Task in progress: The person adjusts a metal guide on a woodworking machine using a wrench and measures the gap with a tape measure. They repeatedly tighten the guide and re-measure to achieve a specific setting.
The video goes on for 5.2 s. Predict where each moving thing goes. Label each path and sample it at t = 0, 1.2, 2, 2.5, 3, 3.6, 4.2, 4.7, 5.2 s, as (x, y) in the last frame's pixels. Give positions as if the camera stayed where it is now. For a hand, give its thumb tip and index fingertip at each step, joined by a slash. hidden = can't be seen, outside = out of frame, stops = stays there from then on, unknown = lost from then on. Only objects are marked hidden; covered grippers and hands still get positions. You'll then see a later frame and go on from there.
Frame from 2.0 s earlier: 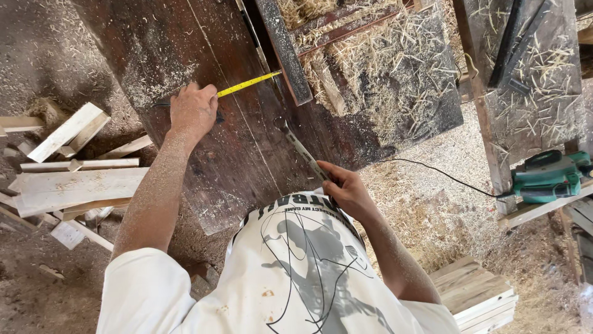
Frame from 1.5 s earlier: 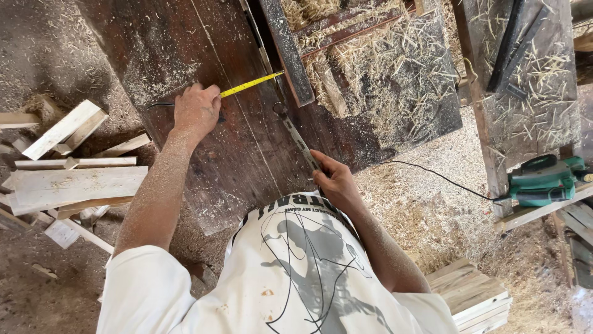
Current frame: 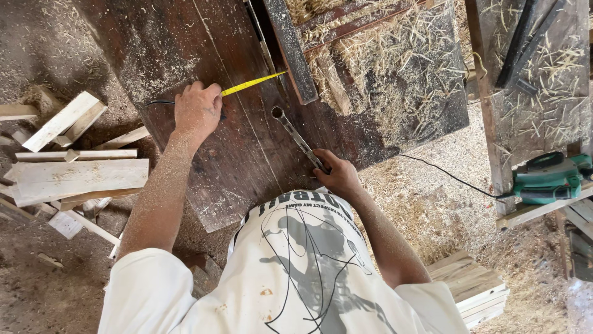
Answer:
tape measure with yellow blade: (213, 96) (212, 95) (212, 97) (175, 102) outside outside outside outside outside
steel ring wrench: (302, 143) (310, 137) (309, 137) (303, 137) (302, 142) (305, 144) (304, 143) (306, 140) outside
left hand: (218, 99)/(217, 96) (219, 98)/(217, 95) (218, 98)/(217, 96) (185, 89)/(187, 89) outside outside outside stops
right hand: (315, 172)/(315, 152) (320, 165)/(326, 157) (319, 165)/(324, 156) (316, 162)/(323, 156) (310, 164)/(317, 159) (311, 166)/(318, 164) (310, 165)/(317, 162) (313, 167)/(318, 165) (251, 33)/(252, 40)

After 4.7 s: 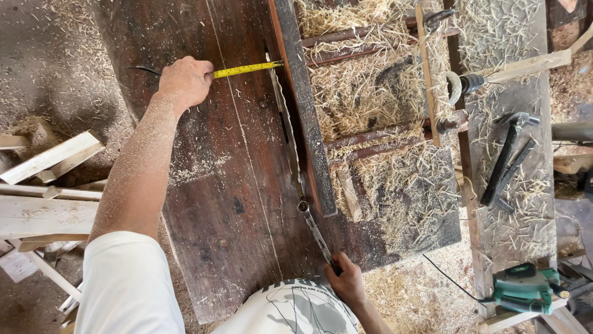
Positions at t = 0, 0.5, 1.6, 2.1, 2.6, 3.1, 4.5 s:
tape measure with yellow blade: (204, 76) (202, 78) (172, 117) (177, 108) (196, 70) (195, 75) (237, 184)
steel ring wrench: (319, 238) (297, 139) (289, 71) (314, 84) (403, 208) (391, 223) (377, 214)
left hand: (210, 76)/(210, 75) (206, 76)/(206, 77) (173, 96)/(175, 102) (181, 95)/(181, 99) (202, 67)/(203, 69) (201, 72)/(201, 75) (243, 182)/(241, 181)
right hand: (326, 267)/(331, 265) (312, 176)/(309, 179) (304, 78)/(296, 85) (336, 115)/(326, 107) (400, 237)/(397, 228) (388, 247)/(385, 242) (368, 229)/(367, 235)

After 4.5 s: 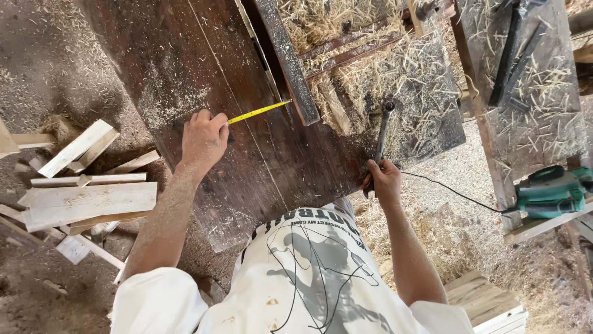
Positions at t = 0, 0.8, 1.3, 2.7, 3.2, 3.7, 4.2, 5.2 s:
steel ring wrench: (380, 144) (381, 148) (381, 147) (353, 125) (342, 138) (341, 143) stops
right hand: (371, 162)/(371, 169) (371, 163)/(371, 171) (372, 163)/(372, 171) (351, 154)/(352, 161) (341, 160)/(346, 167) (341, 163)/(345, 171) (341, 167)/(343, 174) (340, 169)/(342, 176)

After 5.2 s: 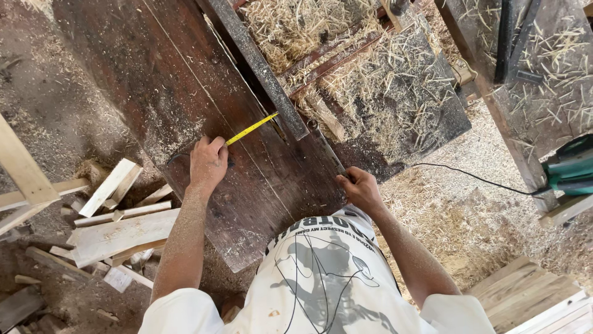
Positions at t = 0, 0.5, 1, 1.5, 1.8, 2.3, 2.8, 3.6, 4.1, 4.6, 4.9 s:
tape measure with yellow blade: (219, 148) (232, 183) (223, 190) (223, 190) (223, 190) (223, 190) (261, 202) (233, 209) (206, 163) (197, 156) (193, 150)
steel ring wrench: (331, 153) (351, 146) (419, 97) (448, 9) (451, 2) (378, 114) (368, 144) stops
metal saw guide fence: (258, 68) (258, 68) (258, 68) (265, 38) (271, 52) (241, 77) (238, 114) stops
left hand: (224, 147)/(223, 146) (251, 183)/(231, 164) (298, 161)/(294, 159) (315, 106)/(311, 108) (316, 105)/(311, 109) (290, 137)/(287, 135) (262, 218)/(251, 191) (230, 215)/(235, 215) (202, 171)/(200, 174) (195, 159)/(192, 162) (192, 154)/(189, 157)
right hand: (340, 177)/(344, 184) (350, 168)/(351, 174) (420, 116)/(418, 122) (462, 17)/(485, 30) (462, 3)/(482, 12) (386, 132)/(393, 138) (315, 190)/(307, 182) (275, 190)/(275, 190) (318, 179)/(318, 161) (330, 180)/(328, 167) (329, 181)/(326, 168)

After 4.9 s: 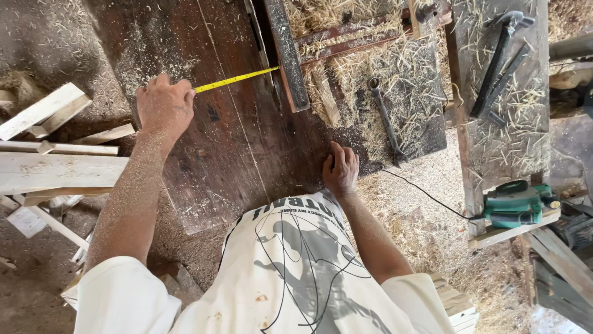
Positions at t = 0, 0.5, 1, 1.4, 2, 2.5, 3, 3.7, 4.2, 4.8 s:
steel ring wrench: (385, 121) (385, 121) (385, 121) (385, 117) (313, 154) (290, 148) (298, 145) (298, 144) (297, 141) (295, 147)
right hand: (332, 155)/(334, 142) (331, 155)/(332, 142) (334, 151)/(334, 141) (392, 143)/(399, 136) (332, 174)/(331, 186) (302, 165)/(299, 171) (305, 163)/(301, 168) (306, 162)/(302, 168) (303, 166)/(304, 170) (303, 171)/(309, 167)

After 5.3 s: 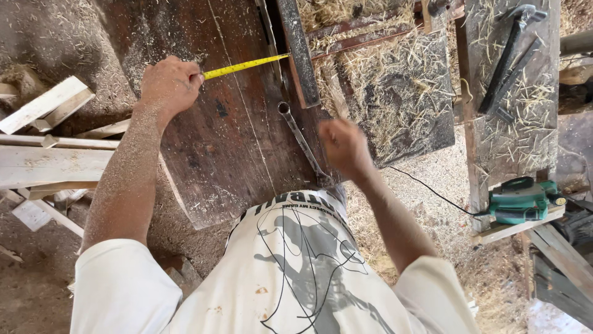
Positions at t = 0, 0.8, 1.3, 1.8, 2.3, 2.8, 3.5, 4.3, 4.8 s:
tape measure with yellow blade: (196, 78) (199, 84) (199, 87) (201, 87) (202, 89) (204, 90) (203, 86) stops
metal saw guide fence: (298, 52) (304, 73) stops
left hand: (202, 79)/(196, 83) (205, 86)/(200, 89) (207, 88)/(200, 93) (209, 89)/(201, 95) (209, 91)/(203, 95) (212, 92)/(206, 97) stops
right hand: (321, 127)/(320, 135) (276, 19)/(280, 25) (275, 24)/(282, 28) (275, 26)/(282, 32) (276, 28)/(284, 34) stops

